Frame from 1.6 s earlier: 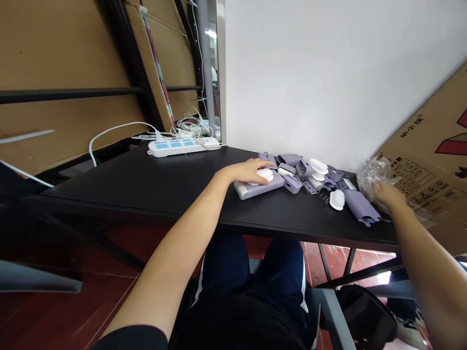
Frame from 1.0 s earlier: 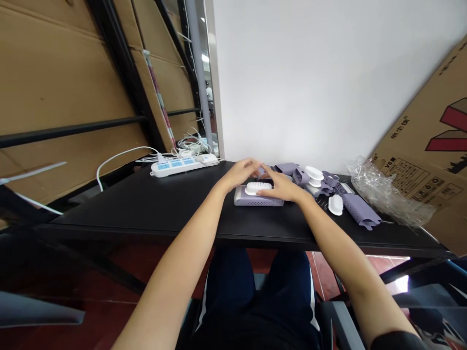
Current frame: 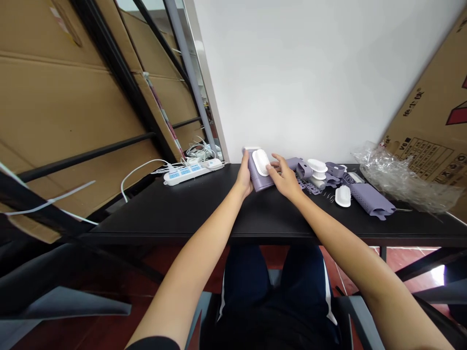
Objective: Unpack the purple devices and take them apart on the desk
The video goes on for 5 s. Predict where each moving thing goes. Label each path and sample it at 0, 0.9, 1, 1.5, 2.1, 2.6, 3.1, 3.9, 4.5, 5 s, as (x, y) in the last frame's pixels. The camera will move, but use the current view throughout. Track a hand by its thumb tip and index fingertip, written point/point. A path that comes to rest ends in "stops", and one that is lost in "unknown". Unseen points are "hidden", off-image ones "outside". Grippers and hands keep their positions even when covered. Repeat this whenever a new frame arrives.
purple device shell with white oval brush: (260, 169) (259, 190) (259, 191) (257, 190) (252, 170) (246, 168) (253, 170) (268, 175) stops
clear plastic cap: (252, 150) (275, 170) (275, 170) (291, 156) (285, 171) (289, 174) stops
small white roller: hidden hidden hidden (275, 171) (248, 149) (247, 150) (245, 151) (274, 165) (277, 168) (277, 169)
left hand: (249, 149)/(266, 155) (264, 166)/(279, 186) (264, 165)/(278, 186) (262, 165)/(279, 183) (241, 149)/(257, 158) (228, 154)/(247, 154) (242, 151)/(246, 155) (275, 177)/(270, 163) (273, 178)/(271, 166) (273, 179)/(271, 167)
right hand: (267, 167)/(270, 155) (274, 169)/(276, 177) (273, 170)/(276, 177) (296, 152)/(288, 163) (285, 173)/(290, 169) (261, 168)/(260, 165) (264, 173)/(263, 170) (273, 171)/(272, 160) (274, 172)/(272, 166) (274, 174)/(272, 167)

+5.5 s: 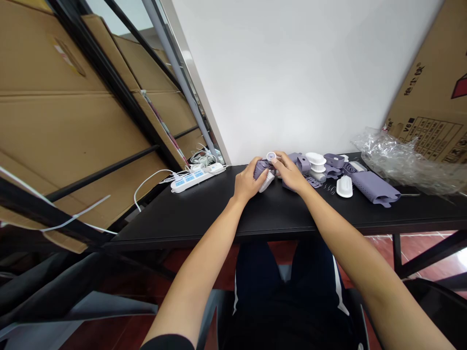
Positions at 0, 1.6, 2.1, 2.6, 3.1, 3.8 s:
purple device shell with white oval brush: (263, 173) (241, 171) stops
left hand: (267, 171)/(263, 160) (221, 157)/(227, 163) (223, 158)/(226, 161) (225, 159)/(229, 164) (226, 158)/(230, 164) (222, 155)/(227, 163)
right hand: (273, 159)/(270, 156) (248, 182)/(253, 184) (252, 186)/(256, 183) (256, 184)/(259, 182) (254, 182)/(259, 181) (251, 183)/(257, 181)

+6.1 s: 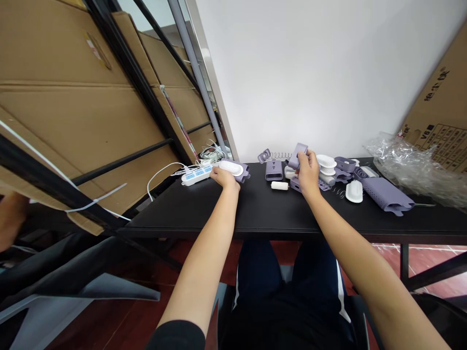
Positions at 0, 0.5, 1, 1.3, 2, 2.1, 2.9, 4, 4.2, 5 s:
purple device shell with white oval brush: (233, 171) (242, 173) stops
purple inner sleeve: (298, 156) (303, 153) (286, 167) (275, 186) (290, 196) (290, 196) (290, 196) (290, 196) (290, 196) (281, 173)
metal coil spring: (280, 156) (282, 152) (270, 163) (271, 170) (273, 174) (273, 174) (272, 174) hidden hidden (306, 155)
small purple plate: (264, 156) (266, 151) (257, 157) (260, 159) (272, 166) (272, 166) (268, 168) hidden hidden hidden
left hand: (215, 166)/(218, 163) (227, 169)/(220, 166) (260, 158)/(260, 154) (256, 157)/(262, 161) (271, 161)/(279, 172) (271, 161)/(278, 171) (264, 156)/(271, 172) (261, 161)/(262, 169) (260, 164)/(262, 167) (283, 180)/(279, 167)
right hand: (300, 151)/(298, 152) (306, 150)/(302, 151) (283, 164)/(286, 162) (272, 180)/(279, 178) (275, 179)/(275, 172) (275, 179)/(276, 173) (276, 178)/(274, 170) (278, 172)/(278, 163) (281, 167)/(282, 160) (296, 154)/(306, 156)

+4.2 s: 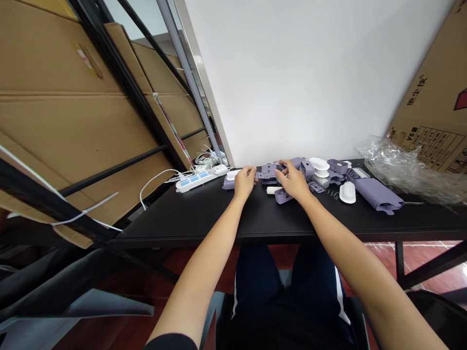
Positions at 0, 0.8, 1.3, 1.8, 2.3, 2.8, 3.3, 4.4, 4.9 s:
purple inner sleeve: (282, 195) (275, 178) (271, 176) (271, 176) (268, 174) (266, 175) (269, 176) (273, 174) (270, 177)
metal coil spring: hidden (300, 159) (285, 171) (288, 174) (290, 178) (285, 182) (285, 172) stops
left hand: (256, 168)/(257, 171) (278, 183)/(274, 171) (272, 183)/(273, 169) (269, 184)/(277, 168) (271, 181)/(275, 167) (271, 181)/(274, 167) (270, 183)/(276, 169) (276, 172)/(273, 173) (270, 165)/(271, 177)
right hand: (276, 171)/(277, 164) (290, 158)/(300, 159) (274, 173)/(277, 176) (275, 174)/(275, 177) (274, 174)/(272, 174) (273, 175)/(271, 175) (275, 174)/(275, 176) (271, 175)/(280, 180) (268, 172)/(276, 184)

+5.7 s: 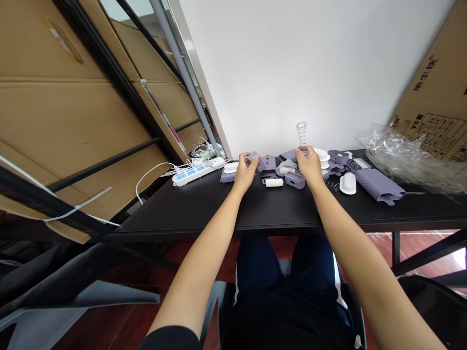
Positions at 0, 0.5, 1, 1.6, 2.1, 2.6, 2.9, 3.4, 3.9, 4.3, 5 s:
purple device shell with white oval brush: (230, 172) (230, 172) (230, 172) (230, 172) (241, 170) (242, 169) (239, 155) (271, 159) (268, 162) (263, 162) (262, 162)
purple inner sleeve: (252, 158) (260, 161) (266, 165) hidden hidden hidden hidden hidden hidden hidden hidden
left hand: (257, 157)/(253, 155) (265, 164)/(261, 157) (269, 172)/(265, 159) (260, 163)/(255, 149) (238, 162)/(233, 161) (233, 162)/(230, 158) (237, 153)/(232, 145) (271, 168)/(264, 155) (260, 151)/(274, 156) (253, 152)/(273, 155) (249, 150)/(265, 149)
right hand: (297, 150)/(296, 150) (300, 159)/(301, 160) (284, 160)/(283, 162) (284, 160)/(282, 161) (300, 159)/(299, 152) (291, 159)/(288, 154) (279, 163)/(277, 154) (272, 168)/(276, 148) (268, 163)/(273, 170) (275, 159)/(274, 160) (263, 179)/(267, 146)

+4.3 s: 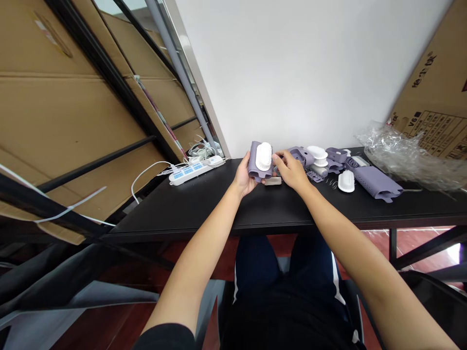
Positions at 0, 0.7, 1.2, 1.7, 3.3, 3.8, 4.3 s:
purple device shell with white oval brush: (261, 160) (260, 160) (261, 160) (277, 154) (271, 164) stops
left hand: (252, 150)/(271, 153) (247, 148)/(264, 147) (250, 148)/(265, 148) (246, 146)/(267, 149) (281, 176)/(262, 148) (282, 177)/(266, 148) (280, 178)/(262, 148)
right hand: (273, 157)/(273, 158) (261, 177)/(265, 144) (257, 182)/(267, 140) (283, 146)/(275, 143) (275, 151)/(266, 151) (278, 149)/(265, 157) (276, 150)/(269, 153)

